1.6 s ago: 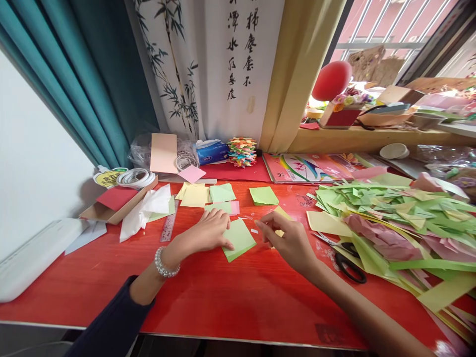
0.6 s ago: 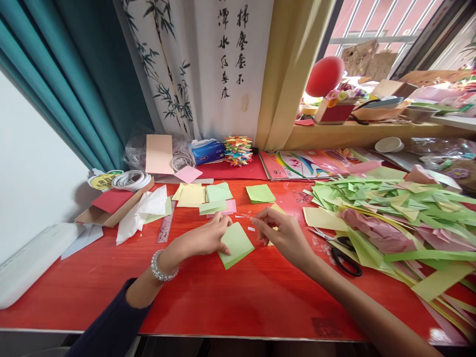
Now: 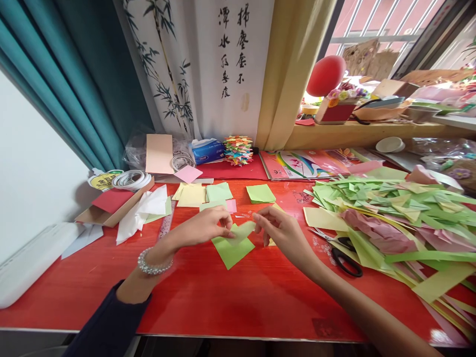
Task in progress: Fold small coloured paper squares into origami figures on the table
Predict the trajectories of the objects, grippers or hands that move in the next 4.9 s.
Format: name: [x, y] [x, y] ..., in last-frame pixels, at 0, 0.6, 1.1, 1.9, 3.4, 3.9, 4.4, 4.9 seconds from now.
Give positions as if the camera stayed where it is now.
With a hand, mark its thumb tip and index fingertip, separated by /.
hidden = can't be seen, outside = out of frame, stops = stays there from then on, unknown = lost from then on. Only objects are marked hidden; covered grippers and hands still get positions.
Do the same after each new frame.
light green paper square: [241, 232] [252, 217] [247, 208] [261, 210] [248, 223] stops
left hand: [235, 232]/[228, 233] [254, 227]/[253, 228] [236, 204]/[230, 201] [247, 229]/[266, 209] [247, 216]/[244, 223] [248, 216]/[243, 225] [244, 212]/[237, 224] [246, 213]/[242, 223]
right hand: [257, 214]/[257, 224] [260, 212]/[256, 213] [260, 210]/[257, 208] [267, 208]/[256, 210] [243, 231]/[239, 231] [243, 233]/[237, 233] [242, 237]/[240, 244] [244, 232]/[239, 239]

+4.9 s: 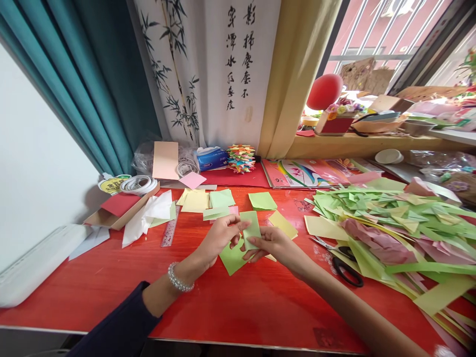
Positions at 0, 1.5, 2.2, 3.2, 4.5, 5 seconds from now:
left hand: [249, 220]/[245, 229] [242, 213]/[242, 223] [247, 219]/[251, 209] [241, 223]/[257, 220] [250, 220]/[253, 220] [249, 220]/[252, 223]
right hand: [247, 237]/[243, 245] [251, 232]/[242, 241] [258, 223]/[257, 235] [268, 213]/[258, 220] [259, 223]/[256, 230] [259, 222]/[257, 229]

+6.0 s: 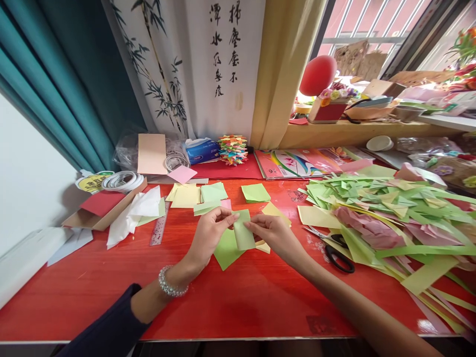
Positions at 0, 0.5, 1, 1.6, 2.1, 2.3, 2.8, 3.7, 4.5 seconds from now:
light green paper square: [243, 230] [241, 228] [242, 223] [256, 240] [250, 234] [245, 227] [242, 227] [242, 235] [244, 241]
left hand: [239, 215]/[238, 219] [236, 212]/[233, 219] [244, 219]/[236, 228] [256, 241]/[247, 251] [252, 231]/[247, 240] [244, 218]/[242, 224] [236, 214]/[232, 228] [238, 216]/[238, 224] [243, 220]/[243, 223]
right hand: [246, 223]/[243, 231] [244, 225]/[241, 232] [246, 222]/[248, 232] [254, 213]/[255, 221] [254, 213]/[251, 217] [253, 214]/[251, 220] [253, 215]/[253, 222] [245, 225]/[244, 233] [246, 236]/[254, 248]

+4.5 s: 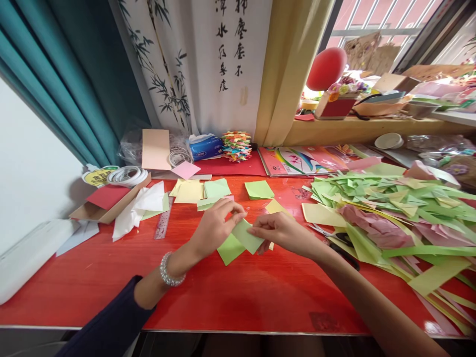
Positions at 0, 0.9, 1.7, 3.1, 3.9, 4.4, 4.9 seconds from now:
light green paper square: [248, 236] [243, 234] [248, 219] hidden hidden hidden [230, 235]
pink rectangular paper: hidden hidden hidden [203, 148] [205, 146] [204, 147] [196, 116]
blue tissue pack: [206, 147] [206, 147] [206, 147] [190, 120] [184, 128] [183, 126] [178, 137]
left hand: [247, 216]/[247, 218] [241, 214]/[230, 221] [239, 212]/[240, 218] [179, 120]/[179, 120] [173, 127]/[171, 128] [169, 121]/[172, 125] [178, 142]/[178, 136]
right hand: [249, 231]/[257, 243] [250, 227]/[262, 239] [262, 208]/[263, 218] [206, 159]/[206, 154] [208, 156]/[209, 152] [208, 156]/[210, 151] [212, 116]/[205, 116]

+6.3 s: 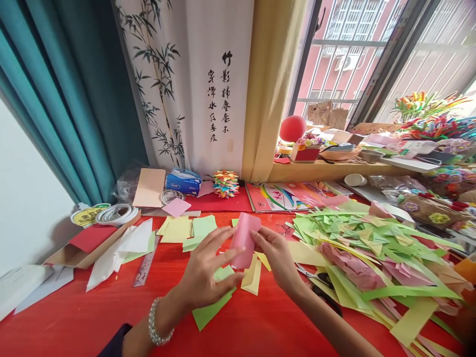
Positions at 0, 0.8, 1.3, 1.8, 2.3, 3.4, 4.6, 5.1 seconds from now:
pink rectangular paper: [245, 240] [233, 259] [234, 260] [233, 263] [234, 270] [230, 255] [223, 231] [227, 230]
left hand: [238, 264]/[245, 244] [231, 241]/[232, 235] [231, 242]/[232, 235] [231, 243]/[233, 236] [229, 243]/[228, 248] [227, 241]/[226, 248] [212, 227]/[215, 217] [212, 235]/[224, 225]
right hand: [251, 232]/[244, 235] [241, 243]/[237, 249] [243, 242]/[240, 250] [243, 243]/[238, 251] [241, 244]/[235, 254] [224, 220]/[230, 230] [227, 227]/[222, 229] [229, 219]/[222, 223]

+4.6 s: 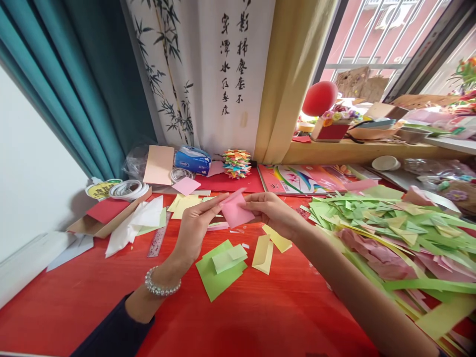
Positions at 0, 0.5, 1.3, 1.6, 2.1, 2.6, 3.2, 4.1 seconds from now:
pink rectangular paper: [237, 209] [240, 208] [234, 208] [232, 213] [230, 209] [228, 196] [228, 209] [230, 200]
left hand: [224, 205]/[228, 195] [224, 212]/[237, 203] [228, 204]/[228, 201] [228, 204]/[230, 203] [223, 201]/[230, 199] [205, 191]/[219, 196] [217, 198]/[217, 199] [217, 200]/[216, 204]
right hand: [240, 205]/[235, 207] [244, 196]/[235, 200] [238, 200]/[234, 205] [236, 201]/[231, 208] [241, 192]/[228, 201] [241, 197]/[236, 200] [236, 206]/[234, 210] [249, 190]/[245, 199]

